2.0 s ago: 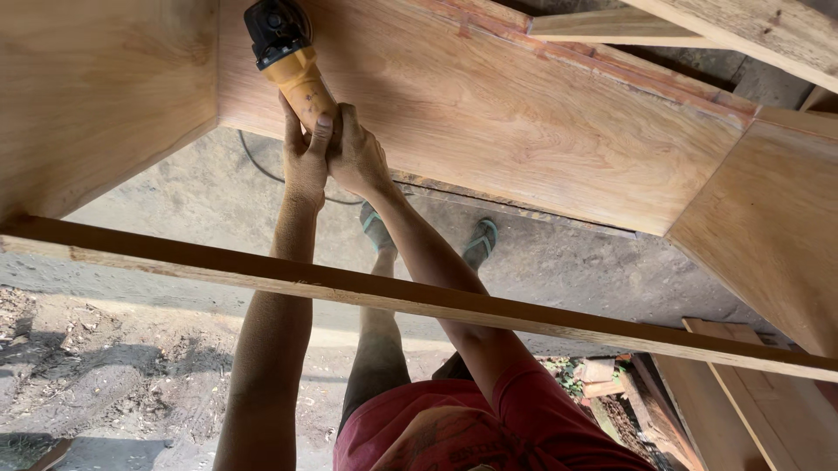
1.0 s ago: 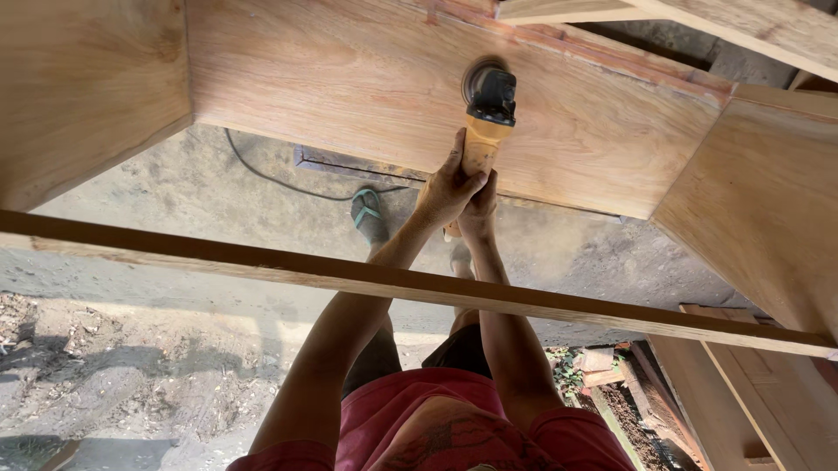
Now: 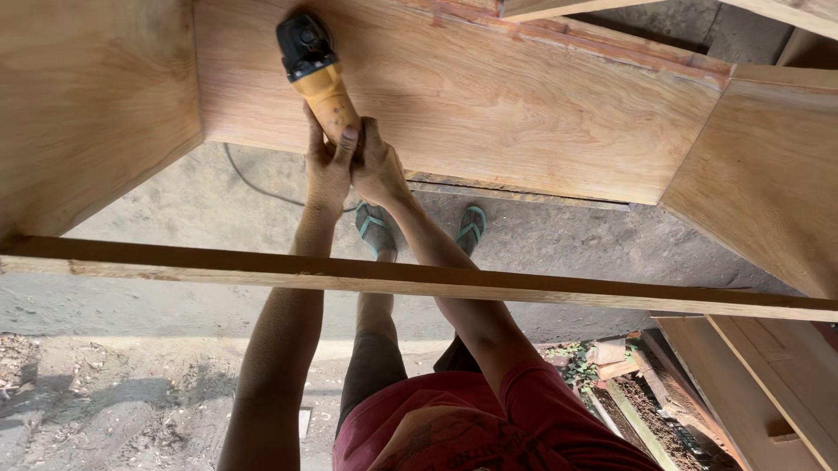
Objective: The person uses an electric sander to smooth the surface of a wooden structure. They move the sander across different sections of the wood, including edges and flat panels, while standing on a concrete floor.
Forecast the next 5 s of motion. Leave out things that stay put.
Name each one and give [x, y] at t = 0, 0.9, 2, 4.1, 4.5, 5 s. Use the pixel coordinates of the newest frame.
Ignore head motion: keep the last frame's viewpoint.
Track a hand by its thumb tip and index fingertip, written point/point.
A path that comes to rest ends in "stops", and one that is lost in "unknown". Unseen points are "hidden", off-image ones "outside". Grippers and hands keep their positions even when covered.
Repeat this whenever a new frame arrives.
yellow and black electric sander: [321, 85] [384, 106] [607, 145] [361, 109] [372, 109] [566, 158]
left hand: [350, 126]/[305, 104] [413, 141]/[370, 124] [601, 188]/[574, 138] [385, 148]/[352, 119] [394, 149]/[349, 118] [564, 195]/[542, 153]
right hand: [342, 142]/[354, 129] [409, 154]/[420, 144] [565, 183]/[583, 171] [368, 153]/[378, 136] [376, 158]/[393, 141] [532, 192]/[548, 186]

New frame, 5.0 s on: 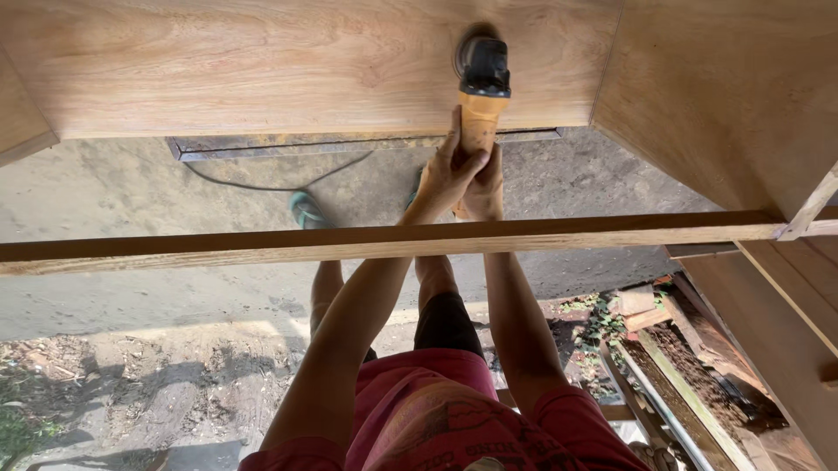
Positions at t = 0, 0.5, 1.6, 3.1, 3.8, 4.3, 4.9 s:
yellow and black electric sander: [481, 111] [376, 124] [533, 117] [273, 144] [333, 182] [595, 249] [741, 161]
left hand: [484, 154]/[454, 110] [402, 161]/[367, 133] [529, 157]/[498, 114] [297, 180]/[254, 153] [353, 222]/[334, 192] [595, 297]/[568, 243] [741, 211]/[704, 154]
right hand: [451, 158]/[470, 147] [390, 167]/[406, 153] [501, 157]/[516, 145] [276, 199]/[295, 167] [344, 226]/[359, 205] [561, 285]/[572, 270] [697, 205]/[710, 186]

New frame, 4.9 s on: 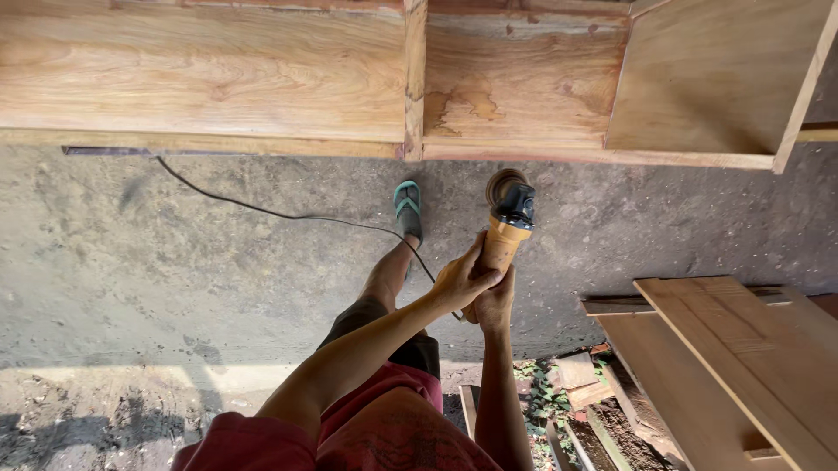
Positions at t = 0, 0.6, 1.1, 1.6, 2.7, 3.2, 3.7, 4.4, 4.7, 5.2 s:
yellow and black electric sander: [504, 237] [499, 94] [481, 21] [472, 6] [464, 68] [465, 137] [469, 121] [447, 132] [437, 144] [442, 163]
left hand: [500, 275]/[481, 229] [511, 124]/[481, 102] [500, 43]/[461, 35] [486, 32]/[470, 37] [471, 98]/[465, 98] [479, 160]/[452, 142] [476, 159]/[462, 147] [450, 180]/[448, 174] [441, 186]/[438, 184] [448, 198]/[441, 192]
right hand: [475, 268]/[491, 256] [486, 132]/[503, 117] [478, 62]/[488, 46] [469, 50]/[478, 43] [457, 108]/[468, 97] [458, 173]/[477, 156] [461, 153]/[473, 141] [437, 187]/[442, 175] [430, 196]/[432, 191] [430, 207]/[436, 200]

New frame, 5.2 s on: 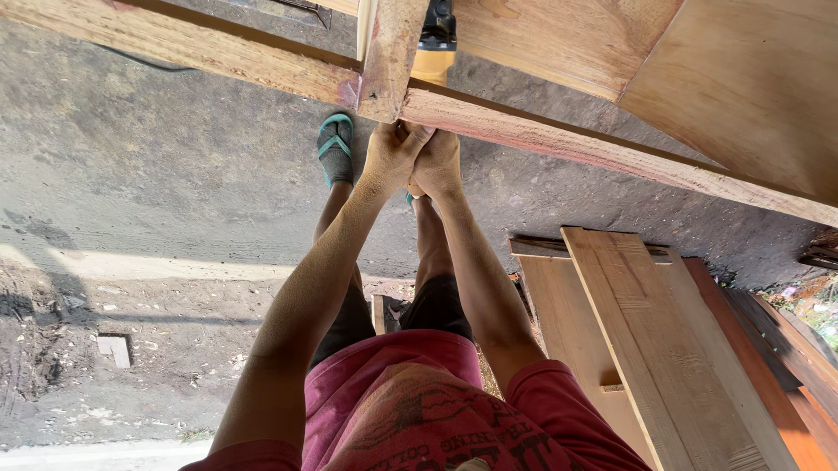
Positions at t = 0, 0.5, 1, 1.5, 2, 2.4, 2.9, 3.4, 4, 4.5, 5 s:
yellow and black electric sander: [431, 67] [434, 108] [481, 128] [468, 120] [513, 122] [606, 140] [674, 47] [670, 50] [651, 89] [671, 50] [630, 121]
left hand: [431, 124]/[420, 110] [438, 154]/[419, 127] [481, 177]/[461, 151] [476, 170]/[456, 138] [520, 168]/[506, 150] [600, 177]/[588, 130] [656, 94]/[650, 40] [658, 97]/[648, 43] [641, 126]/[635, 73] [653, 94]/[645, 39] [623, 161]/[613, 113]
right hand: [401, 130]/[410, 119] [412, 152]/[435, 136] [455, 172]/[475, 159] [456, 166]/[473, 147] [503, 166]/[499, 164] [575, 170]/[578, 167] [636, 87]/[646, 88] [636, 87]/[645, 88] [621, 117]/[628, 120] [638, 85]/[646, 87] [596, 151]/[605, 152]

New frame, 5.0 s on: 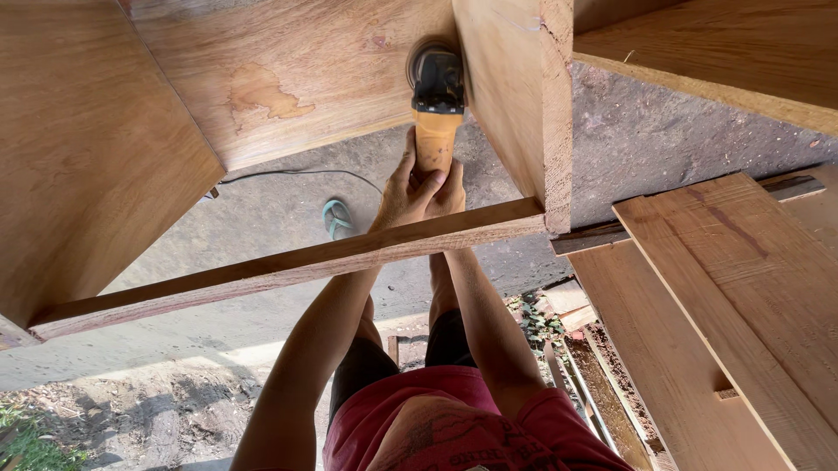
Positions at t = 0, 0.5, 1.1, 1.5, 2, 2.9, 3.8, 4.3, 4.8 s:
yellow and black electric sander: [436, 126] [432, 101] [443, 169] [443, 140] [433, 162] [415, 187] [354, 202] [304, 216] [361, 165]
left hand: [443, 173]/[413, 129] [440, 154]/[410, 107] [446, 214]/[437, 194] [448, 191]/[439, 175] [438, 209]/[420, 181] [429, 230]/[419, 213] [367, 247]/[353, 223] [325, 256]/[325, 234] [387, 211]/[366, 192]
right hand: [411, 177]/[437, 165] [412, 155]/[441, 141] [427, 208]/[444, 196] [431, 190]/[448, 173] [418, 209]/[435, 201] [409, 227]/[427, 208] [340, 249]/[362, 222] [317, 253]/[335, 229] [366, 217]/[371, 199]

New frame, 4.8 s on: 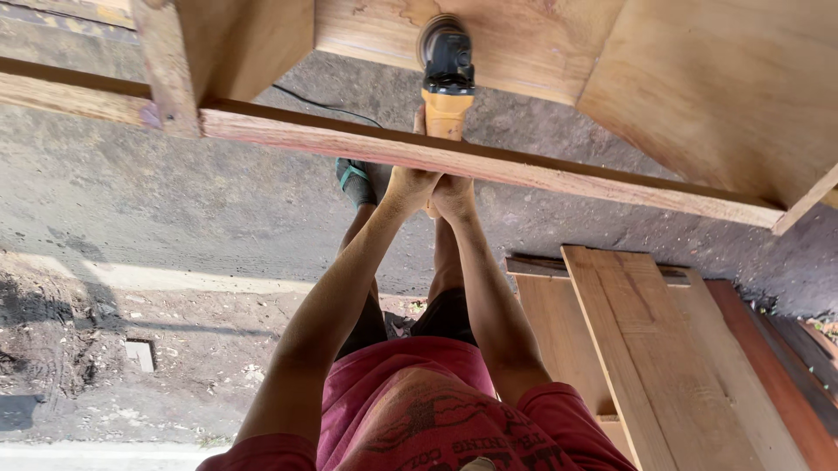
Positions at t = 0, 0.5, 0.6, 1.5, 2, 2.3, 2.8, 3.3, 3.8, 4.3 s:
yellow and black electric sander: [446, 106] [391, 95] [380, 93] [490, 100] [382, 53] [439, 73] [444, 59] [531, 74] [561, 71] [582, 68]
left hand: [450, 161]/[436, 135] [413, 130]/[374, 96] [409, 133]/[372, 99] [492, 144]/[458, 98] [410, 96]/[370, 65] [456, 115]/[418, 78] [461, 103]/[422, 69] [542, 117]/[499, 75] [565, 118]/[527, 73] [575, 121]/[550, 69]
right hand: [427, 159]/[437, 143] [389, 140]/[411, 121] [383, 139]/[408, 121] [466, 145]/[489, 134] [389, 111]/[411, 92] [431, 122]/[452, 108] [441, 111]/[456, 98] [507, 123]/[530, 112] [530, 120]/[552, 110] [544, 115]/[563, 111]

